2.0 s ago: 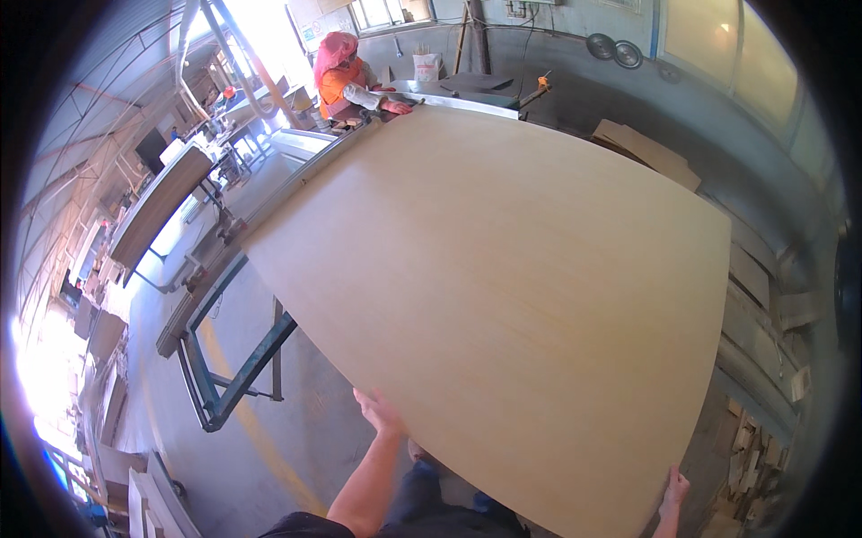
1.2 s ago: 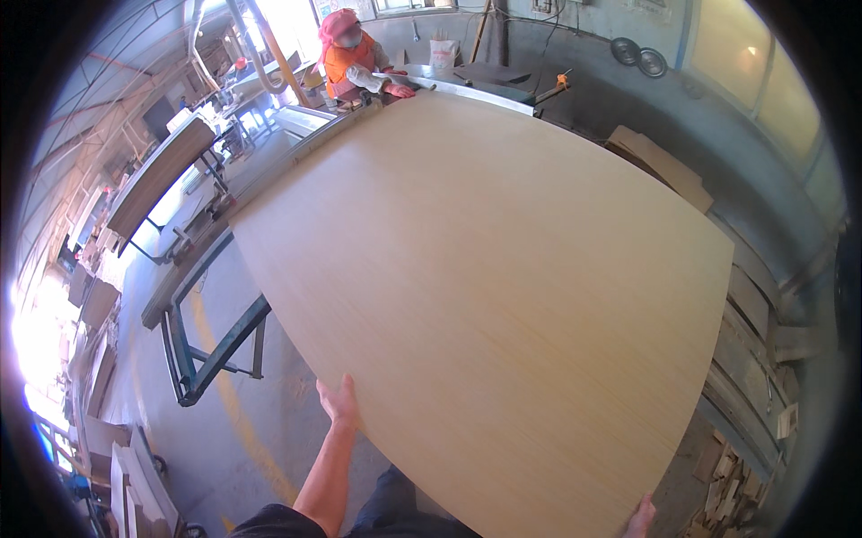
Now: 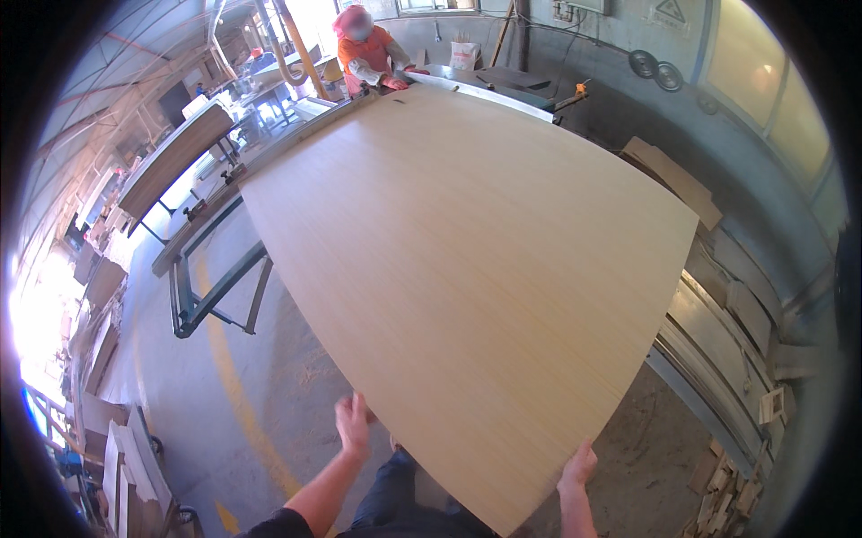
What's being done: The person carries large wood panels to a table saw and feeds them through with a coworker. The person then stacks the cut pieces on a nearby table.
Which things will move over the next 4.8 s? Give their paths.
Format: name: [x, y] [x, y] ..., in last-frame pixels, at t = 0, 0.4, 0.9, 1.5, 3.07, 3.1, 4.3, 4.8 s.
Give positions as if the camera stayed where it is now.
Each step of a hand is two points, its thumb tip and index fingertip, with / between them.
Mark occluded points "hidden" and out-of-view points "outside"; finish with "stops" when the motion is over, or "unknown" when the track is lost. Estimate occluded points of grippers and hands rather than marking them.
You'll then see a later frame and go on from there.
large light wood panel: [455, 253] [465, 263] [478, 263] [492, 253] [534, 251] [538, 251] [416, 186] [382, 169]
long narrow wood strip: hidden hidden hidden hidden hidden hidden [528, 104] [491, 89]
left hand: [356, 392]/[359, 398] [457, 496]/[460, 503] [459, 491]/[456, 493] [446, 510]/[426, 507] [639, 331]/[628, 313] [638, 331]/[627, 313] [541, 251]/[529, 232] [506, 219]/[499, 205]
right hand: [590, 438]/[571, 439] [577, 430]/[558, 436] [564, 427]/[546, 433] [665, 313]/[666, 300] [646, 319]/[644, 309] [646, 320]/[643, 310] [606, 189]/[589, 185] [577, 168]/[558, 165]

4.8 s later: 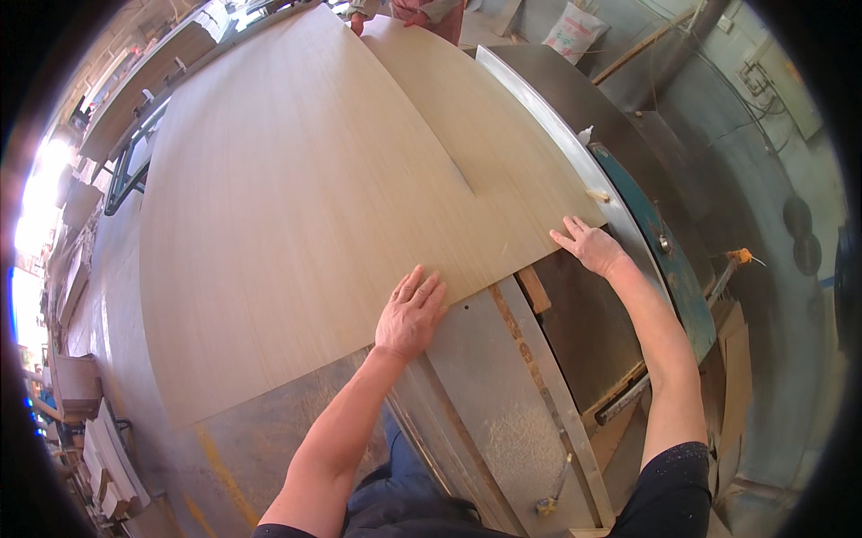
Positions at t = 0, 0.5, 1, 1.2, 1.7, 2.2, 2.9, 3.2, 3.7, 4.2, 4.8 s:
large light wood panel: [303, 188] [295, 160] [288, 125] [274, 121] [241, 109] [242, 111] [227, 116] [221, 122] [220, 141] [227, 158] [188, 238]
long narrow wood strip: [478, 121] [481, 116] [449, 85] [623, 144] stops
left hand: [443, 307]/[442, 284] [415, 251]/[414, 230] [395, 215]/[396, 197] [398, 205]/[397, 189] [352, 215]/[355, 191] [175, 279]/[171, 293] [165, 275]/[173, 288] [157, 278]/[164, 292] [158, 321]/[165, 335] [156, 342]/[163, 355] [164, 380]/[174, 390]
right hand: [576, 242]/[552, 230] [553, 203]/[530, 190] [509, 135]/[490, 126] [491, 91]/[476, 77] [357, 223]/[362, 204] [358, 224]/[368, 194] [354, 219]/[357, 193] [353, 221]/[359, 193] [369, 239]/[386, 216] [389, 275]/[405, 254] [404, 327]/[416, 315]

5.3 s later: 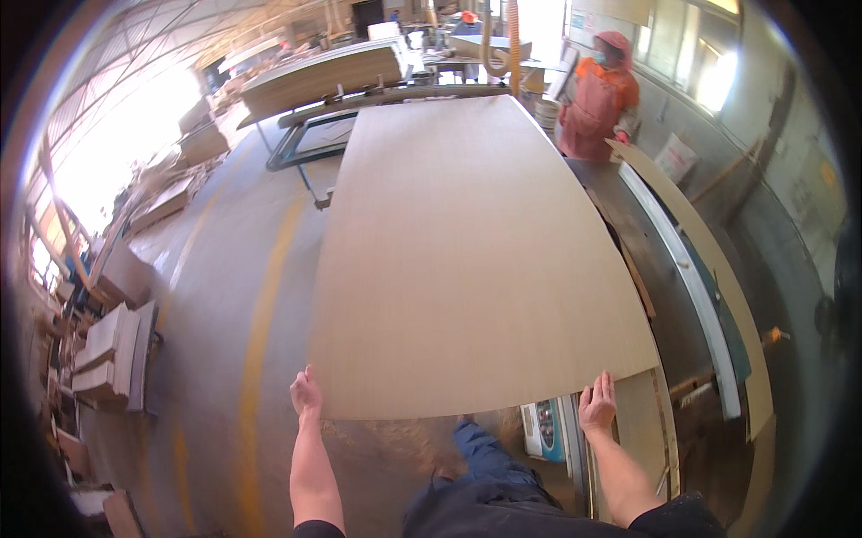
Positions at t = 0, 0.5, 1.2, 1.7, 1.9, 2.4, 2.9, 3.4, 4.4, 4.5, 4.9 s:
large light wood panel: [465, 242] [480, 292] [508, 428] [498, 511] outside outside outside outside outside outside outside
left hand: [308, 365]/[309, 379] [301, 425]/[302, 437] [303, 512]/[295, 522] outside outside outside outside outside outside outside outside
right hand: [588, 389]/[599, 376] [591, 450]/[605, 437] outside/[606, 536] outside outside outside outside outside unknown

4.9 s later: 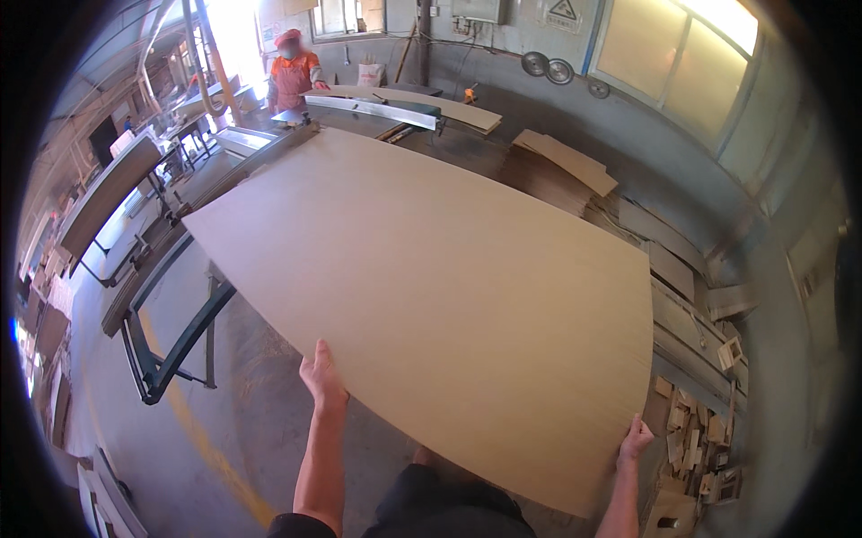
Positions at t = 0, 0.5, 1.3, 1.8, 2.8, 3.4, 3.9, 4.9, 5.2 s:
large light wood panel: [438, 282] [448, 255] [446, 212] [444, 207] [442, 218] [433, 214] [432, 216] [432, 220] [442, 224]
left hand: [321, 340]/[325, 333] [342, 295]/[344, 291] [352, 255]/[354, 253] [357, 257]/[358, 255] [356, 293]/[345, 296] [359, 293]/[331, 291] [353, 294]/[327, 292] [336, 290]/[309, 299] [411, 347]/[402, 357]
right hand: [638, 413]/[627, 425] [644, 377]/[633, 388] [645, 336]/[638, 350] [644, 334]/[639, 347] [612, 364]/[606, 369] [606, 360]/[597, 363] [597, 356]/[590, 361] [574, 348]/[567, 350] [565, 342]/[558, 345]

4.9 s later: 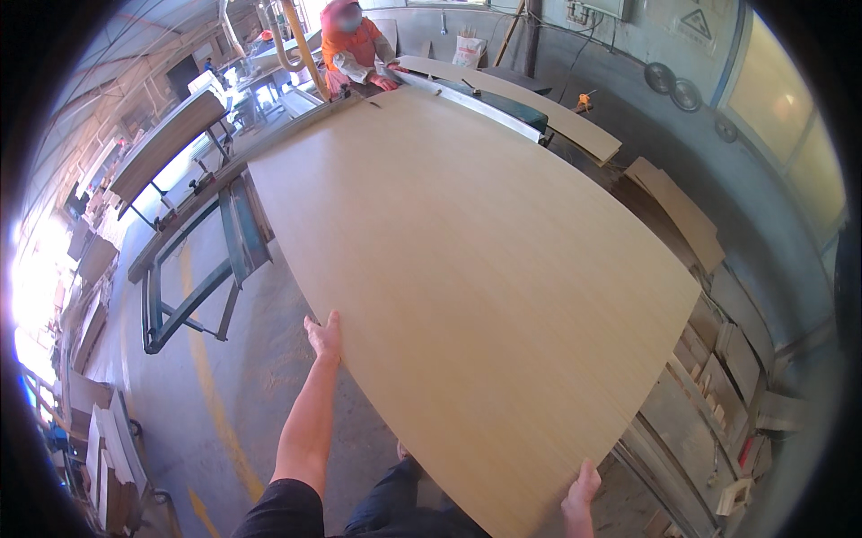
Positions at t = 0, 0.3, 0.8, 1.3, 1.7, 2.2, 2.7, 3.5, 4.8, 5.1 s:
large light wood panel: [465, 256] [478, 263] [488, 286] [506, 291] [497, 282] [442, 226] [422, 201] [396, 166] [350, 153] [341, 148]
left hand: [335, 313]/[306, 314] [396, 406]/[387, 409] [476, 491]/[472, 490] [467, 481]/[465, 481] [463, 488]/[460, 487] [414, 424]/[411, 427] [381, 381]/[357, 380] [494, 244]/[482, 225] [426, 181]/[420, 169] [412, 172]/[409, 163]
right hand: [588, 459]/[579, 456] [581, 448]/[573, 445] [567, 434]/[559, 435] [600, 432]/[602, 435] [643, 367]/[639, 357] [599, 309]/[597, 301] [570, 283]/[564, 272] [511, 237]/[506, 228] [499, 150]/[484, 148] [486, 143]/[472, 141]

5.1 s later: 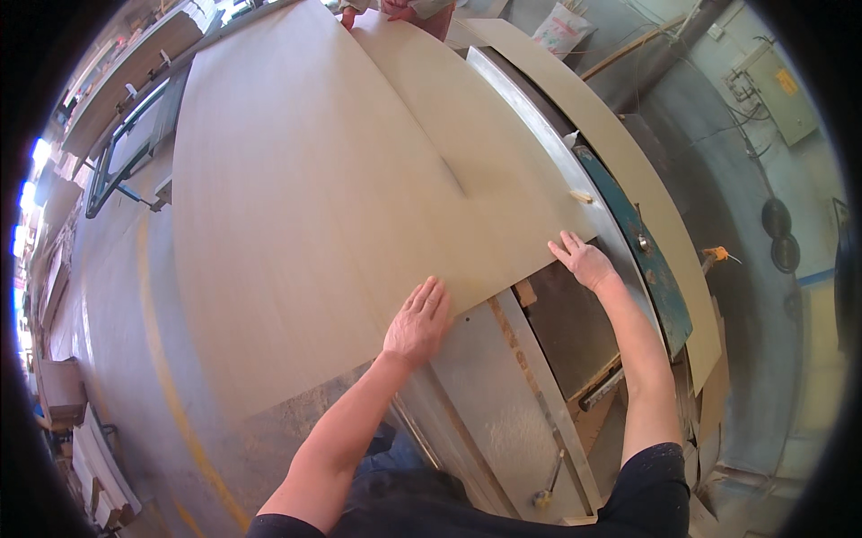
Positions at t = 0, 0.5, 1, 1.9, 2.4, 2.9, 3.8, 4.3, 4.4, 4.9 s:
large light wood panel: [323, 195] [297, 161] [291, 132] [242, 90] [236, 108] [225, 110] [222, 134] [233, 161] [235, 167] [246, 214]
long narrow wood strip: [471, 124] [455, 102] [431, 80] [575, 127] stops
left hand: [447, 320]/[446, 293] [413, 262]/[416, 242] [390, 223]/[397, 203] [251, 218]/[241, 203] [204, 244]/[207, 260] [189, 242]/[194, 260] [178, 284]/[185, 299] [199, 309]/[198, 326] [204, 317]/[201, 333] [223, 360]/[221, 369]
right hand: [570, 257]/[550, 241] [544, 210]/[524, 196] [511, 160]/[491, 147] [335, 207]/[331, 192] [323, 224]/[324, 207] [323, 227]/[331, 206] [323, 259]/[346, 230] [335, 285]/[355, 256] [339, 293]/[359, 263] [361, 344]/[383, 314]

